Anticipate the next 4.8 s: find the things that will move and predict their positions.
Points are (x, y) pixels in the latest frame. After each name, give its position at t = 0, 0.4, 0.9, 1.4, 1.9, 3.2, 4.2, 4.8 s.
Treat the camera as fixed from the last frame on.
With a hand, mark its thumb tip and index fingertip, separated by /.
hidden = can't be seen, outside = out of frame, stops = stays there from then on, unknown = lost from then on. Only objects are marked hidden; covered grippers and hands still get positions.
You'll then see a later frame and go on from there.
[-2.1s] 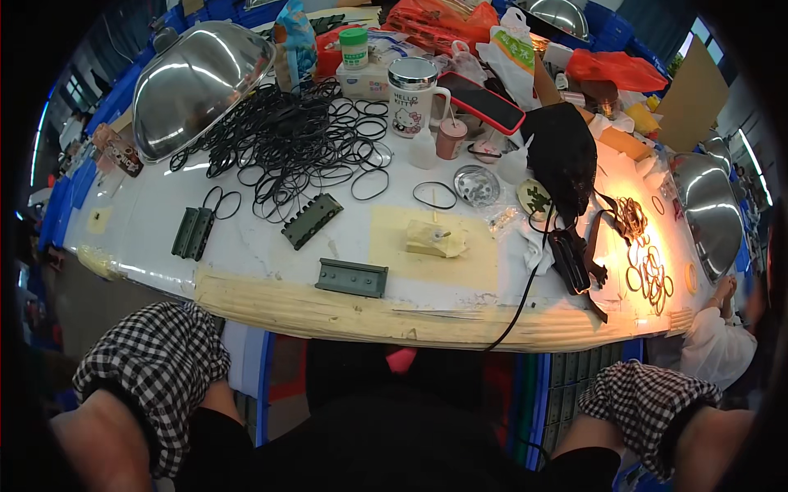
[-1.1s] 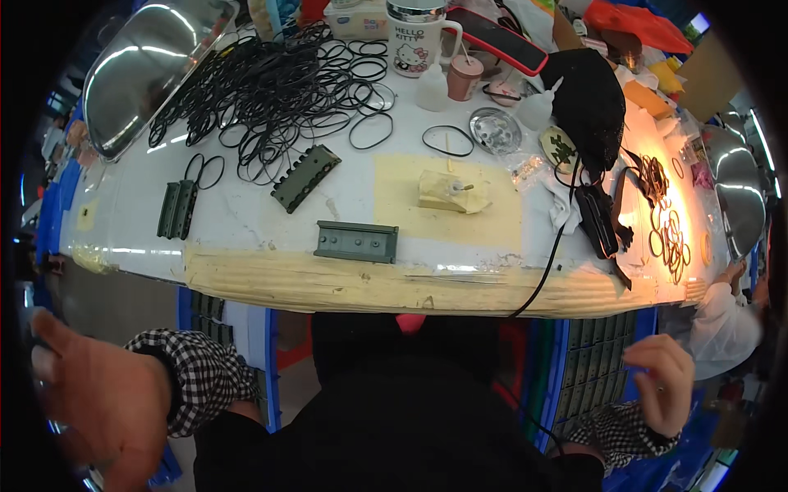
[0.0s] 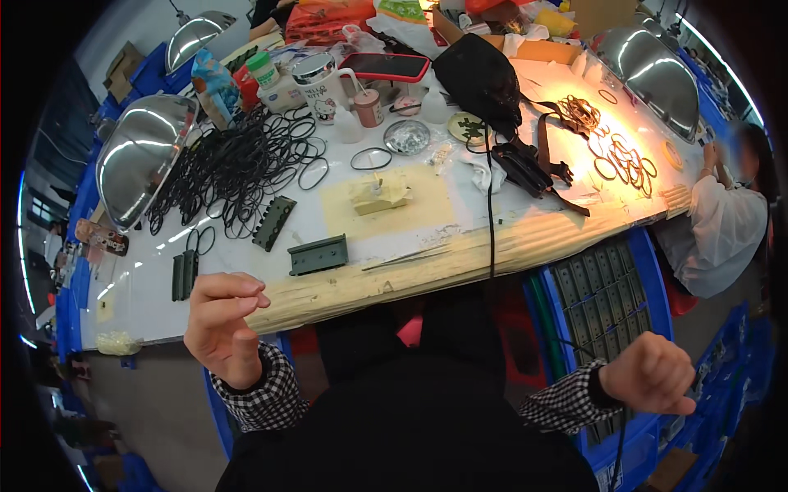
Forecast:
dark green toy tank chassis: (319, 256) (319, 256) (319, 256) (319, 256) (322, 258) (316, 240) (266, 264) (270, 269)
black rubber track loop: hidden hidden hidden hidden hidden hidden (574, 95) (535, 69)
black electronic box with strap and cable: (522, 169) (522, 169) (513, 163) (495, 142) stops
left hand: (250, 343)/(250, 299) (254, 347)/(253, 315) (283, 295)/(276, 278) (280, 276)/(269, 255) (327, 282)/(323, 237) (313, 240)/(323, 219) (256, 258)/(263, 235) (260, 271)/(271, 237)

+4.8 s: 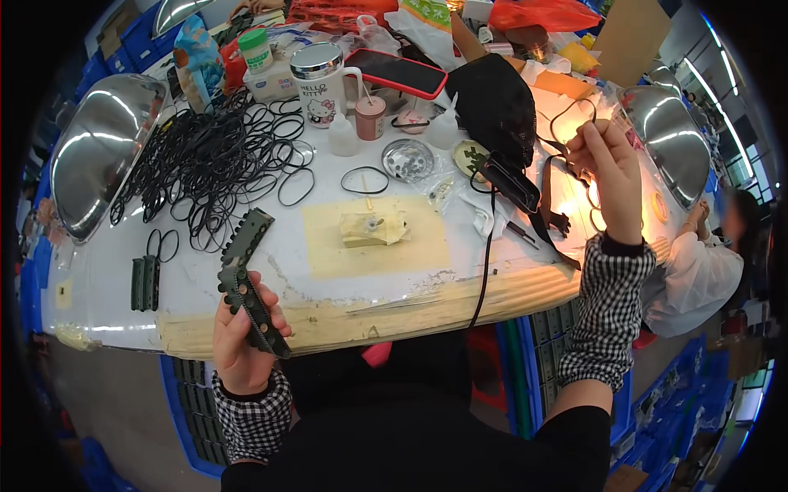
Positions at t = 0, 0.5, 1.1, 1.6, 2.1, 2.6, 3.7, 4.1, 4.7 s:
dark green toy tank chassis: (251, 310) (302, 311) (298, 314) (279, 310) (287, 319) (275, 313) (293, 323) (276, 293) (306, 298)
black rubber track loop: (573, 123) (368, 263) (351, 289) (340, 287) (352, 282) (338, 276) (346, 285) (370, 246) (315, 268)
left hand: (240, 311)/(252, 266) (300, 312)/(332, 273) (288, 313)/(325, 273) (270, 307)/(306, 259) (286, 324)/(318, 276) (270, 312)/(301, 254) (294, 342)/(328, 291) (261, 281)/(289, 248) (325, 301)/(303, 252)
right hand: (590, 127)/(579, 134) (396, 254)/(383, 257) (371, 261)/(358, 259) (363, 260)/(348, 276) (376, 240)/(360, 258) (361, 258)/(348, 277) (374, 261)/(362, 261) (388, 272)/(388, 264) (328, 288)/(328, 280)

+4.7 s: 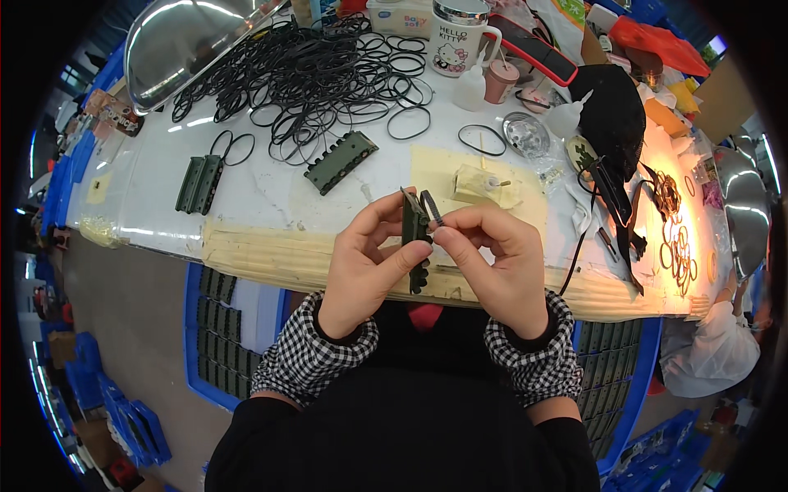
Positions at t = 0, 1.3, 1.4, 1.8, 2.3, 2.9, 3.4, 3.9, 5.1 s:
dark green toy tank chassis: (415, 239) (414, 233) (415, 234) (417, 234) (409, 226) (421, 231) (427, 240) (425, 220) (419, 232)
black rubber track loop: (432, 210) (429, 208) (431, 209) (439, 208) (436, 210) (448, 210) (453, 203) (458, 217) (457, 213)
left hand: (428, 248)/(411, 190) (429, 255)/(402, 186) (428, 255)/(402, 186) (427, 250)/(406, 186) (427, 246)/(390, 180) (436, 248)/(406, 182) (428, 245)/(427, 194) (430, 255)/(417, 189) (434, 254)/(409, 186)
right hand: (441, 235)/(442, 227) (437, 223)/(445, 231) (440, 227)/(448, 232) (445, 235)/(455, 234) (447, 218)/(452, 221) (448, 225)/(462, 229) (445, 232)/(451, 219) (445, 239)/(454, 227) (450, 238)/(463, 244)

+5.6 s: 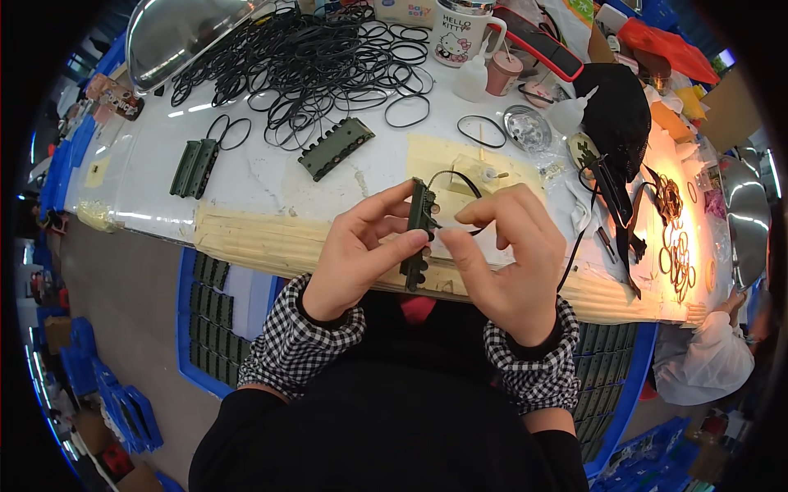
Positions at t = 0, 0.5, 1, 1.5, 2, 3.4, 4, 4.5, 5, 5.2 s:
dark green toy tank chassis: (419, 231) (421, 263) (420, 268) (416, 246) (425, 245) (426, 282) (430, 279) (436, 265) stops
black rubber track loop: (453, 203) (451, 253) (448, 259) (447, 218) (449, 217) (465, 272) (460, 272) stops
left hand: (420, 240)/(416, 184) (415, 237)/(441, 218) (427, 238)/(448, 225) (414, 214)/(431, 197) (427, 225)/(440, 210) (445, 261)/(461, 235) (445, 255)/(461, 230) (442, 243)/(457, 217) (447, 248)/(459, 221) (448, 252)/(460, 224)
right hand: (459, 224)/(470, 224) (455, 222)/(451, 209) (453, 230)/(453, 219) (426, 259)/(443, 251) (421, 280)/(420, 260) (464, 245)/(470, 234) (472, 240)/(471, 230) (465, 238)/(470, 227) stops

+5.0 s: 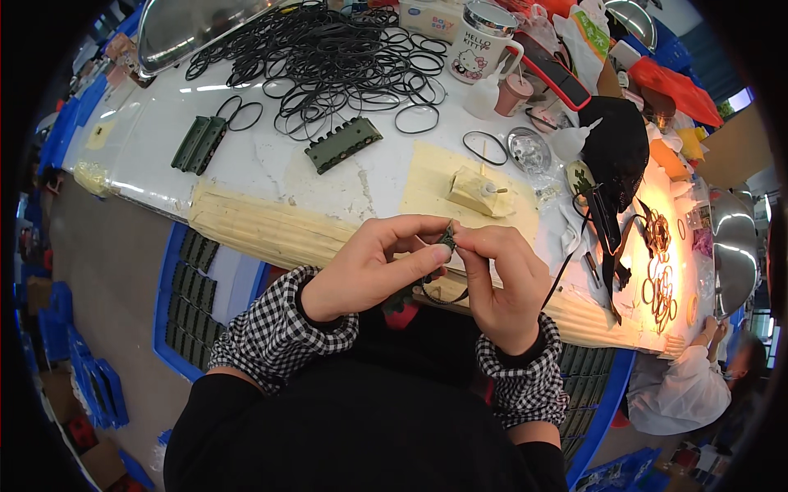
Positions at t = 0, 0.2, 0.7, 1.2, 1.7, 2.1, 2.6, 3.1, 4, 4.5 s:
dark green toy tank chassis: (426, 271) (429, 273) (428, 274) (424, 275) (418, 292) (424, 291) (427, 289) (429, 280) (391, 240) (390, 240)
black rubber track loop: (446, 273) (448, 275) (448, 269) (445, 279) (440, 288) (442, 286) (444, 287) (440, 277) (402, 232) (396, 235)
left hand: (443, 252)/(456, 229) (443, 256)/(456, 232) (435, 241)/(456, 239) (437, 256)/(448, 228) (430, 273)/(445, 245) (437, 265)/(453, 247) (436, 259)/(453, 240) (435, 253)/(447, 231) (385, 205)/(390, 195) (385, 201)/(389, 192)
right hand: (463, 244)/(464, 235) (463, 243)/(467, 235) (461, 246)/(466, 236) (455, 253)/(459, 242) (454, 254)/(457, 246) (457, 252)/(461, 247) (458, 262)/(459, 251) (455, 259)/(453, 242) (415, 283)/(407, 265) (405, 280)/(408, 270)

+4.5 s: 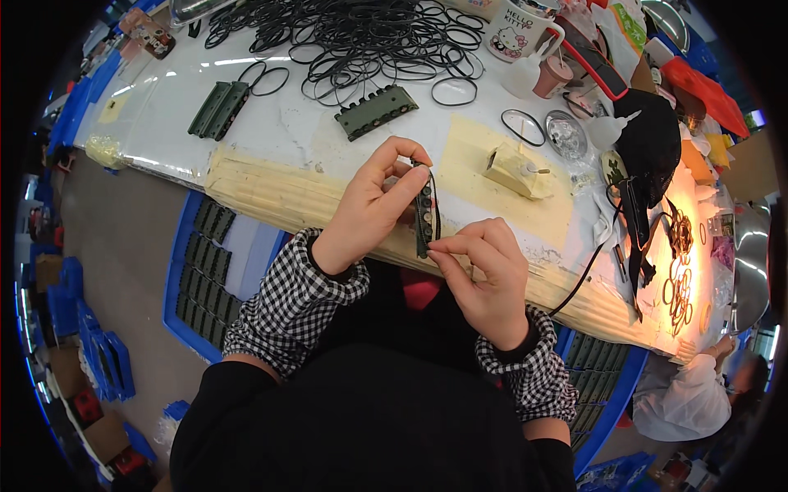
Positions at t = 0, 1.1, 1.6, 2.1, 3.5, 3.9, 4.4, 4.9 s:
dark green toy tank chassis: (425, 214) (426, 207) (426, 206) (425, 209) (450, 204) (441, 197) stops
black rubber track loop: (432, 209) (432, 206) (432, 205) (434, 207) (456, 203) (448, 196) stops
left hand: (422, 172)/(426, 164) (426, 166)/(428, 157) (422, 163)/(428, 156) (418, 175)/(420, 158) (432, 155)/(438, 143) (432, 150)/(433, 135) (432, 159)/(435, 141) (419, 146)/(425, 135)
right hand: (439, 258)/(444, 247) (428, 258)/(435, 253) (441, 261)/(441, 252) (446, 240)/(458, 246) (460, 247)/(458, 252) (465, 243)/(453, 243) (448, 246)/(452, 252) (457, 245)/(450, 249)

